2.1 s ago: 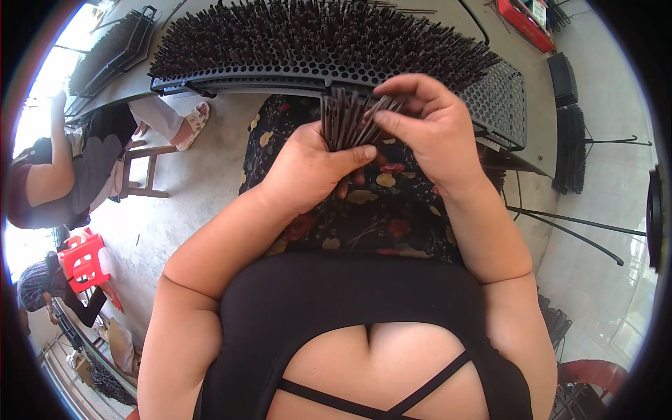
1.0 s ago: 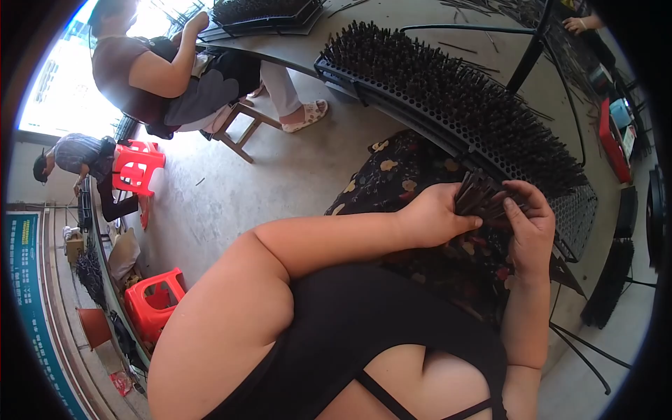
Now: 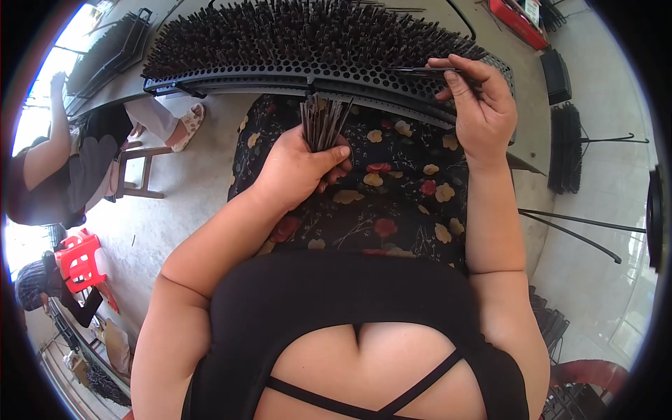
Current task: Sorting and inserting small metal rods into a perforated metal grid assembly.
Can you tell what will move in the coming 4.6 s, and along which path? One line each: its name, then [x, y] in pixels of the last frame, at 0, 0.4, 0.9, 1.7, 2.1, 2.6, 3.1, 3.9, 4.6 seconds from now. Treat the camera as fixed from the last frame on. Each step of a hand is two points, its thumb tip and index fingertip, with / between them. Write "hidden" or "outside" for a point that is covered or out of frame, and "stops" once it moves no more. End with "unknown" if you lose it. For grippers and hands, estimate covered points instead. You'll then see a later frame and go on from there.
left hand: [344, 149]/[344, 147] [342, 147]/[344, 146] [343, 148]/[341, 147] [342, 140]/[345, 140] [349, 140]/[360, 141] [356, 148]/[362, 148] [341, 140]/[349, 144] unknown
right hand: [448, 73]/[448, 58] [443, 65]/[445, 52] [386, 46]/[380, 31] [396, 48]/[384, 26] [381, 110]/[381, 79] [369, 127]/[368, 114] [483, 79]/[489, 69] [451, 65]/[447, 52] [465, 66]/[460, 44]

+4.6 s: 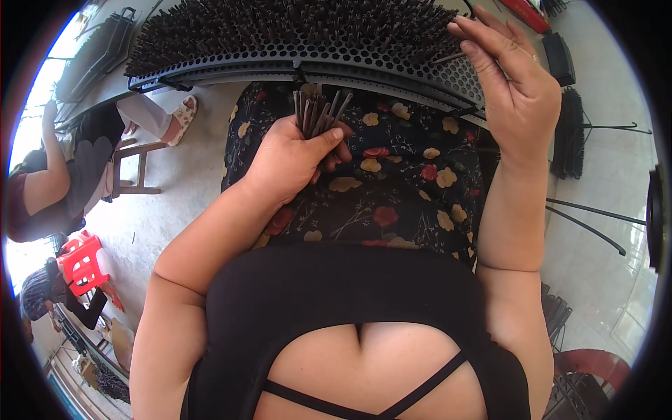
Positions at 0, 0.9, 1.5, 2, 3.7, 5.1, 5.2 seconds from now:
bundle of thin dark metal rods: [317, 114] [322, 119] [330, 120] [310, 113] [248, 116] [272, 116] [272, 116]
left hand: [339, 132]/[345, 134] [345, 136]/[357, 136] [360, 137]/[363, 141] [345, 133]/[352, 127] [278, 120]/[292, 122] [293, 127]/[305, 128] [293, 127]/[306, 127]
right hand: [464, 43]/[458, 19] [431, 50]/[424, 34] [489, 57]/[515, 54] [372, 109]/[379, 75] [333, 4]/outside [300, 13]/[294, 1] [300, 15]/[294, 3]

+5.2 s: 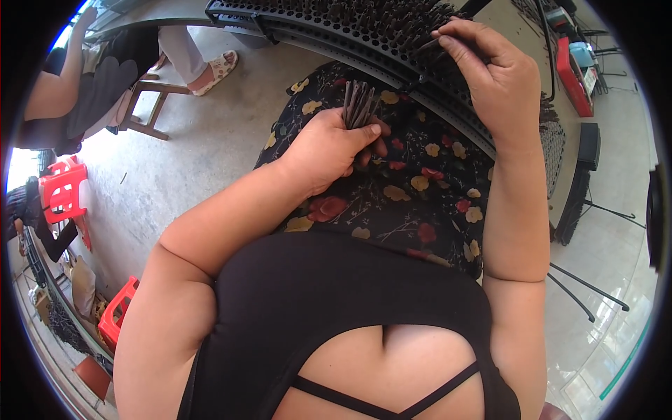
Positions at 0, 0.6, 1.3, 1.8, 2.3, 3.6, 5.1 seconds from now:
bundle of thin dark metal rods: [358, 108] [369, 114] [383, 124] [368, 115] [373, 116] [373, 118] [371, 113]
left hand: [376, 128]/[385, 132] [386, 132]/[400, 137] [399, 152]/[406, 160] [388, 139]/[395, 146] [393, 135]/[403, 147] [391, 144]/[397, 148] [391, 137]/[398, 144]
right hand: [447, 40]/[445, 26] [450, 82]/[453, 60] [423, 114]/[422, 99] [483, 77]/[490, 69] [438, 92]/[440, 68] [469, 74]/[471, 52] [488, 151]/[486, 135]

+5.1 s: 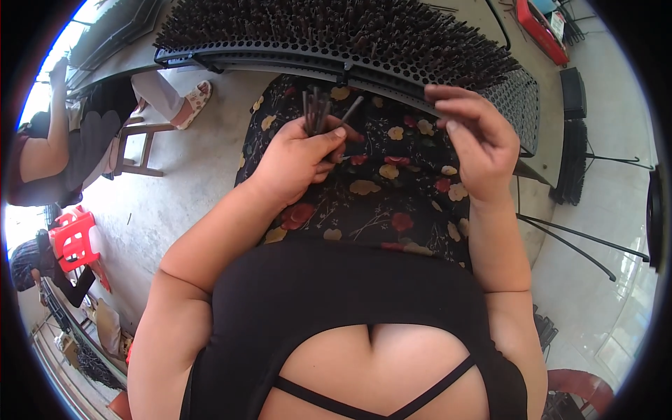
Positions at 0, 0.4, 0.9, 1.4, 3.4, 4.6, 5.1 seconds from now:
bundle of thin dark metal rods: [317, 113] [339, 125] [344, 123] [348, 127] hidden [376, 134] [359, 125]
left hand: [342, 132]/[352, 136] [365, 141]/[373, 141] [359, 136]/[373, 141] [365, 141]/[381, 143] unknown
right hand: [445, 120]/[434, 103] [418, 88]/[428, 73] [420, 68]/[424, 58] [451, 64]/[468, 52] [472, 60]/[481, 50] [457, 71]/[458, 61] [420, 143]/[411, 132]

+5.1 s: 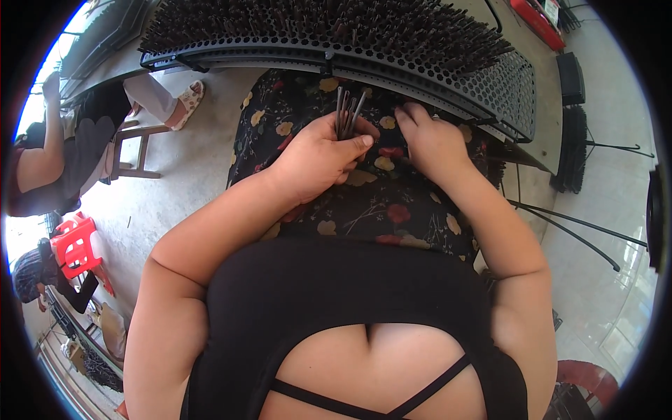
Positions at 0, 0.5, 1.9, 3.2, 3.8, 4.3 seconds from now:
bundle of thin dark metal rods: [346, 115] [371, 119] [340, 89] [390, 182] [382, 174] [364, 116]
left hand: [370, 140]/[378, 138] [385, 147]/[384, 135] [376, 119]/[377, 107] [406, 209]/[403, 195] [394, 205]/[411, 198] [388, 142]/[390, 137]
right hand: [413, 131]/[403, 121] [430, 86]/[440, 57] [405, 206]/[404, 194] [377, 249]/[374, 244] [391, 252]/[385, 245] [441, 190]/[436, 174]

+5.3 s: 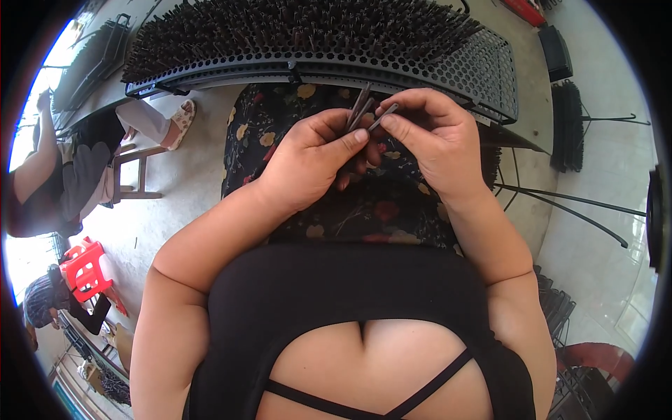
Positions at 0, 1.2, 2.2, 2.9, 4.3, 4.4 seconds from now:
perforated metal rack filled with rods: [317, 46] [317, 46] [317, 46] [317, 46] [292, 40] [295, 34]
left hand: [363, 130]/[376, 128] [361, 133]/[379, 136] [365, 140]/[385, 134] [376, 157]/[382, 138] [135, 67]/[148, 58] [134, 55]/[149, 48]
right hand: [389, 116]/[391, 95] [458, 43]/[480, 30] [462, 49]/[483, 41] [469, 55]/[499, 47] [511, 80]/[503, 75] [508, 77]/[500, 73]

